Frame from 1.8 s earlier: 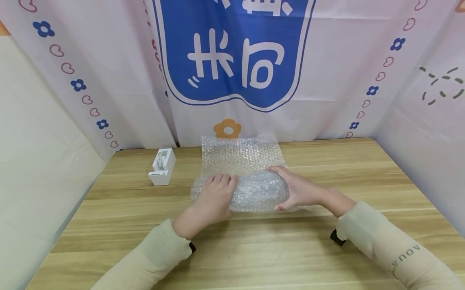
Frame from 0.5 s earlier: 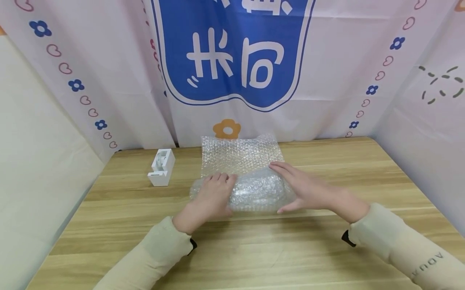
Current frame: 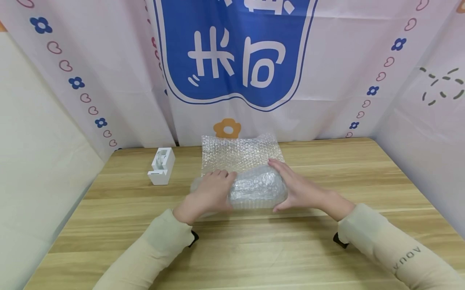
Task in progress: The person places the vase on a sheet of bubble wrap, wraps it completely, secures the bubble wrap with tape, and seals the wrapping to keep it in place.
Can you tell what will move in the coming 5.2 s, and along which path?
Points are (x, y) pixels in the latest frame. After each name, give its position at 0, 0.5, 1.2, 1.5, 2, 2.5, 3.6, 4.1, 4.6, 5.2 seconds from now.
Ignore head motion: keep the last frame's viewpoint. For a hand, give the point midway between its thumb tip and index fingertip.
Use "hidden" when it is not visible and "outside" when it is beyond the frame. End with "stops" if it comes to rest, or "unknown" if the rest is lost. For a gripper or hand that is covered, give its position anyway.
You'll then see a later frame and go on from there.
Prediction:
glass vase in bubble wrap: (248, 189) (248, 189) (248, 189) (249, 187) (250, 185) (251, 184) (251, 181) stops
left hand: (228, 191) (229, 194) (226, 191) (228, 187) (227, 188) (227, 186) (225, 179) stops
right hand: (264, 185) (264, 184) (265, 185) (268, 183) (268, 181) (270, 181) (269, 177) (268, 176) (265, 173) (264, 173)

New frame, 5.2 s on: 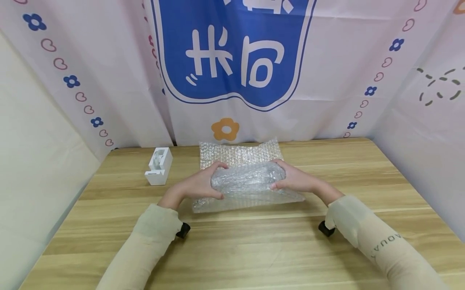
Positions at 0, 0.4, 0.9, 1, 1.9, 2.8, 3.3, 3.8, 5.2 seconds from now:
left hand: (220, 181) (220, 181) (217, 182) (217, 182) (215, 179) (210, 177) (212, 175) (213, 170) (216, 175)

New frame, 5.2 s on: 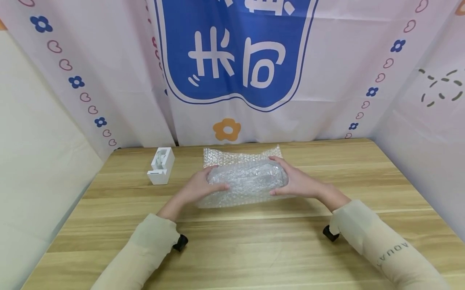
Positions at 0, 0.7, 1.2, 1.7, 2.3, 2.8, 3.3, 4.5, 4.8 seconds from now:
left hand: (218, 174) (214, 172) (214, 174) (214, 176) (216, 175) (221, 176) (224, 183) (218, 191) (219, 190)

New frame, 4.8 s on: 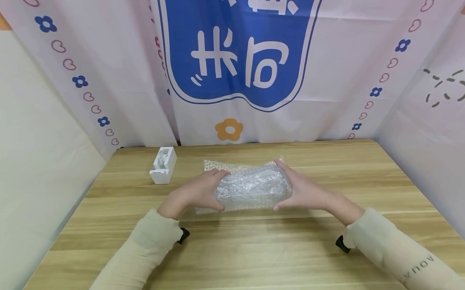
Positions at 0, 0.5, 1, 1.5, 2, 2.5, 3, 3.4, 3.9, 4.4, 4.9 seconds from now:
left hand: (221, 190) (221, 187) (220, 186) (219, 185) (218, 183) (216, 178) (214, 174) (219, 171) (220, 174) (225, 188) (221, 180)
right hand: (267, 180) (268, 181) (269, 178) (270, 175) (268, 175) (270, 168) unknown

